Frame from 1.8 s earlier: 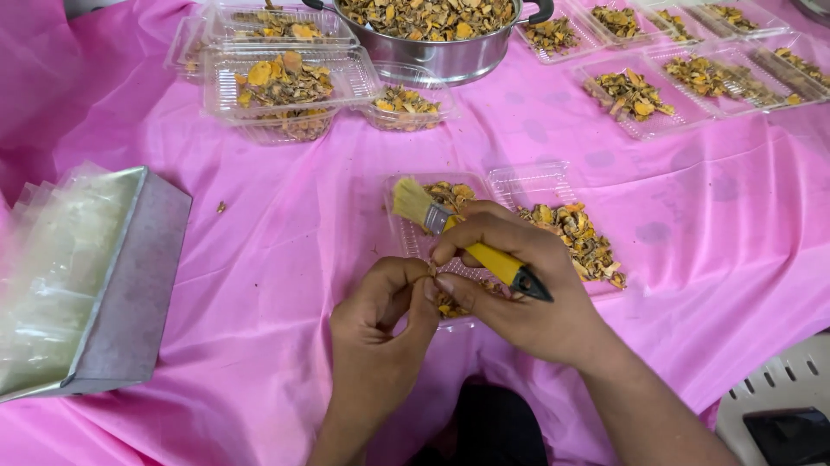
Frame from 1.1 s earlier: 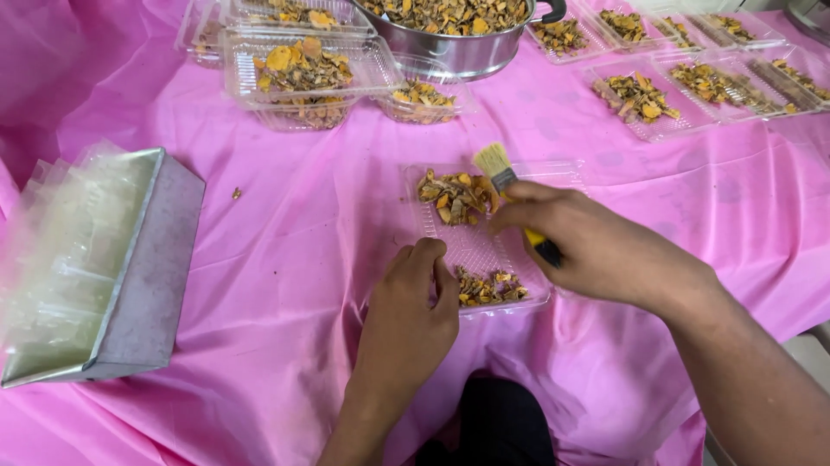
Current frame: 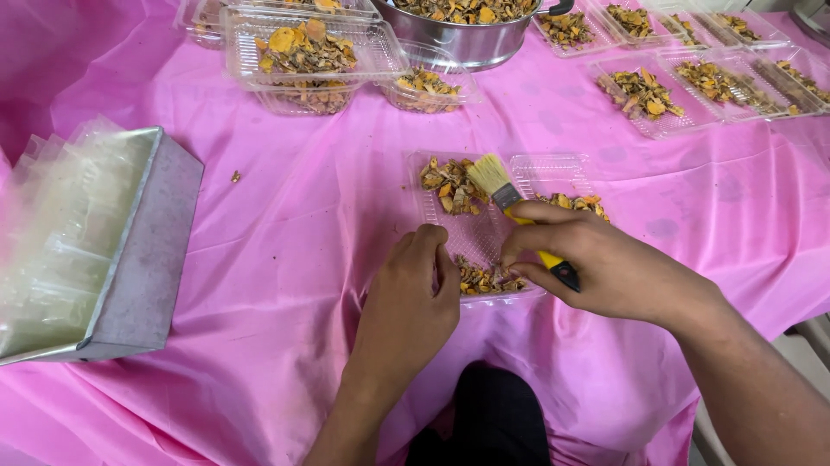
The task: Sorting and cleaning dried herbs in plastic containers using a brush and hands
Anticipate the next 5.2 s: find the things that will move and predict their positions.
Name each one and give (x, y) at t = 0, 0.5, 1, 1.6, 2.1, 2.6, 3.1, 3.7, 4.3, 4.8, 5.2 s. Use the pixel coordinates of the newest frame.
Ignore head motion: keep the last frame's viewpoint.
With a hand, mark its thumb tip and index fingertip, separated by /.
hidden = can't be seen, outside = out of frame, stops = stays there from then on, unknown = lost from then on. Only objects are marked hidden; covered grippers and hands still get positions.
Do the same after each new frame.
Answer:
yellow-handled paintbrush: (525, 224) (526, 240) (527, 261) (606, 325) (551, 333) (553, 275) (552, 262) (538, 275) (552, 336) (520, 254) (502, 148)
small orange dried herb slice: hidden (486, 255) (487, 274) (461, 257) (449, 252) (463, 263) (513, 282) (502, 285) (490, 280) (481, 276) hidden
left hand: (445, 255)/(446, 259) (481, 271)/(484, 268) (481, 285)/(489, 287) (455, 264)/(454, 272) (447, 262)/(448, 272) (463, 274)/(462, 285) (481, 283)/(485, 269) (501, 296)/(501, 304) (467, 282)/(465, 288) (476, 279)/(477, 284) (447, 255)/(448, 251)
right hand: (510, 271)/(514, 275) (491, 262)/(495, 244) (487, 284)/(504, 259) (601, 337)/(601, 305) (552, 339)/(538, 309) (519, 295)/(525, 287) (526, 285)/(528, 274) (516, 290)/(516, 277) (584, 360)/(558, 321) (490, 271)/(485, 266) (482, 158)/(470, 162)

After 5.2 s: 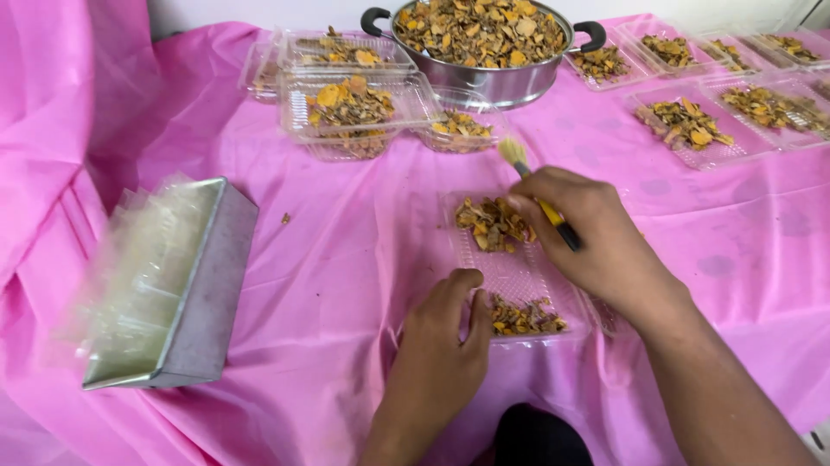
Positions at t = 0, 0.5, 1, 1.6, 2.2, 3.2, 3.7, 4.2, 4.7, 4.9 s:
yellow-handled paintbrush: (538, 193) (567, 267) (543, 286) (581, 278) (561, 283) (608, 244) (547, 257) (542, 265) (553, 262) (556, 263)
left hand: (484, 296)/(486, 291) (477, 301)/(483, 282) (479, 293)/(482, 293) (505, 307)/(511, 305) (498, 307)/(498, 310) (489, 302)/(492, 314) (489, 304)/(490, 303) (487, 305)/(488, 300) (486, 307)/(487, 305) (488, 306)/(490, 308)
right hand: (518, 203)/(506, 205) (568, 291)/(515, 272) (525, 330)/(505, 330) (539, 306)/(530, 302) (534, 329)/(517, 330) (573, 296)/(547, 278) (540, 315)/(506, 304) (529, 333)/(516, 318) (558, 312)/(542, 316) (566, 310)/(551, 317)

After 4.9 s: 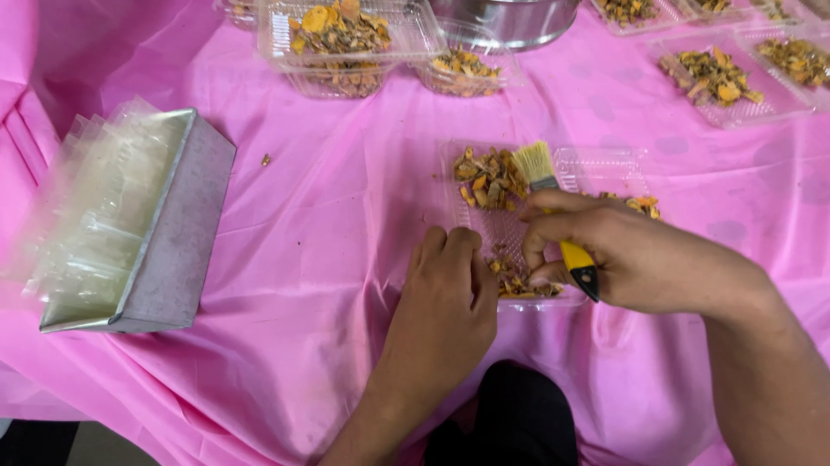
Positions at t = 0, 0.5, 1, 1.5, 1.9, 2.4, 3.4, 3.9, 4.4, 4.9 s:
yellow-handled paintbrush: (558, 220) (549, 222) (598, 246) (619, 281) (669, 354) (592, 287) (600, 307) (601, 313) (707, 400) (649, 296)
small orange dried herb slice: hidden (505, 260) (521, 259) (513, 269) (512, 263) (537, 289) (545, 308) (547, 299) (526, 266) (508, 268)
left hand: (480, 263)/(482, 266) (502, 271)/(508, 267) (516, 277)/(520, 273) (510, 281)/(506, 296) (506, 274)/(503, 295) (526, 299)/(518, 318) (534, 325)/(557, 326) (539, 314)/(544, 336) (517, 275)/(514, 296) (500, 277)/(503, 294)
right hand: (564, 271)/(547, 278) (523, 266)/(520, 265) (534, 267)/(538, 253) (616, 304)/(573, 243) (695, 358)/(633, 317) (555, 300)/(559, 279) (551, 313)/(557, 303) (557, 314)/(562, 301) (704, 357)/(628, 372) (611, 301)/(590, 268)

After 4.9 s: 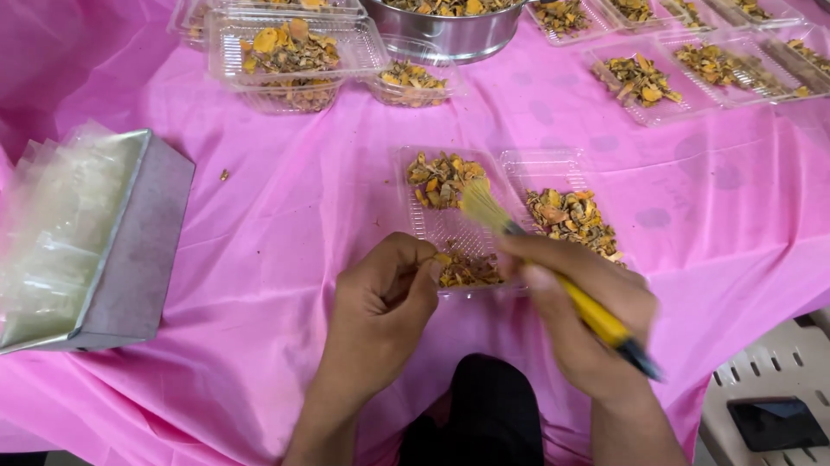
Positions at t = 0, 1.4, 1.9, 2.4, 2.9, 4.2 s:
yellow-handled paintbrush: (550, 272) (534, 225) (521, 229) (512, 223) (505, 213) (524, 214)
small orange dried herb slice: hidden hidden hidden hidden (469, 242) (431, 234)
left hand: (436, 269)/(439, 284) (416, 248)/(426, 245) (415, 249)/(420, 245) (416, 248)/(420, 249) (465, 257)/(472, 254) (427, 249)/(424, 254)
right hand: (520, 280)/(502, 253) (508, 242)/(483, 231) (525, 275)/(509, 282) (502, 264)/(510, 275) (473, 259)/(473, 253) (485, 229)/(470, 185)

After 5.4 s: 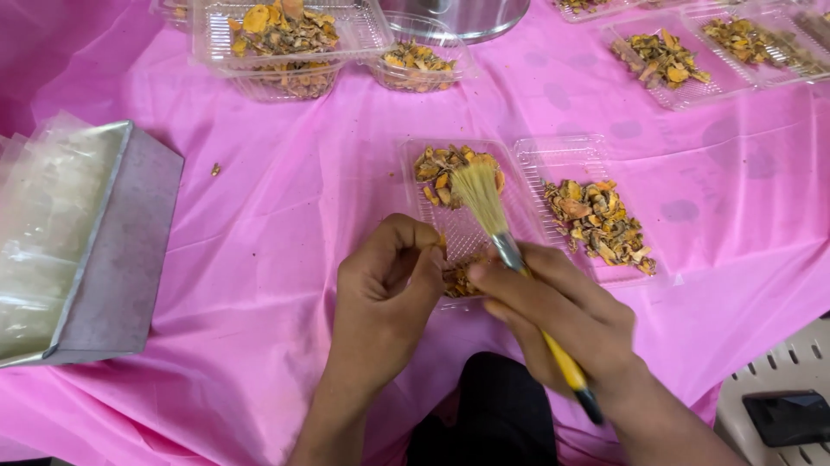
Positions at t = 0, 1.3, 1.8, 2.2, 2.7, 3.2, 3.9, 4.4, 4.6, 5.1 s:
yellow-handled paintbrush: (528, 285) (505, 263) (534, 315) (570, 273) (495, 151) (517, 264) (587, 241) (523, 241) (509, 241) (505, 242)
small orange dried herb slice: (442, 241) (456, 258) (440, 253) (427, 250) hidden hidden hidden hidden hidden hidden
left hand: (436, 253)/(438, 260) (458, 268)/(459, 280) (434, 268)/(418, 282) (419, 257)/(414, 270) (435, 251)/(438, 227) (424, 248)/(436, 243) (419, 249)/(431, 240) (416, 246)/(423, 239) stops
right hand: (498, 295)/(488, 264) (469, 271)/(466, 254) (523, 320)/(509, 282) (537, 276)/(513, 255) (461, 167)/(462, 173) (494, 287)/(473, 260) (551, 261)/(527, 250) (513, 278)/(490, 276) (496, 286)/(482, 282) (490, 280)/(482, 284)

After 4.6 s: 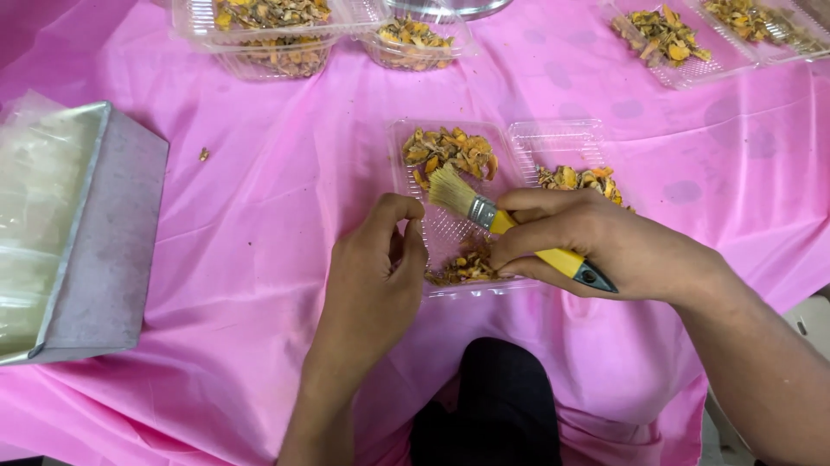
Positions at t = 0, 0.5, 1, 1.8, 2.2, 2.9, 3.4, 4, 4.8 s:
yellow-handled paintbrush: (516, 229) (512, 230) (483, 234) (529, 224) (580, 232) (570, 313) (520, 241) (507, 240) (586, 315)
curved orange dried herb strip: hidden hidden hidden (470, 250) (451, 243) (433, 243) (459, 246) (452, 249) (432, 237)
left hand: (415, 236)/(426, 227) (414, 236)/(427, 225) (416, 234)/(431, 223) (464, 263)/(471, 270) (447, 257)/(442, 269) (428, 246)/(425, 260) (447, 251)/(450, 267) (465, 279)/(458, 292) (429, 255)/(422, 272)
right hand: (503, 276)/(489, 272) (498, 270)/(488, 274) (463, 277)/(456, 277) (473, 257)/(476, 239) (543, 239)/(532, 226) (553, 320)/(536, 287) (487, 264)/(489, 248) (467, 255)/(462, 239) (562, 310)/(543, 274)

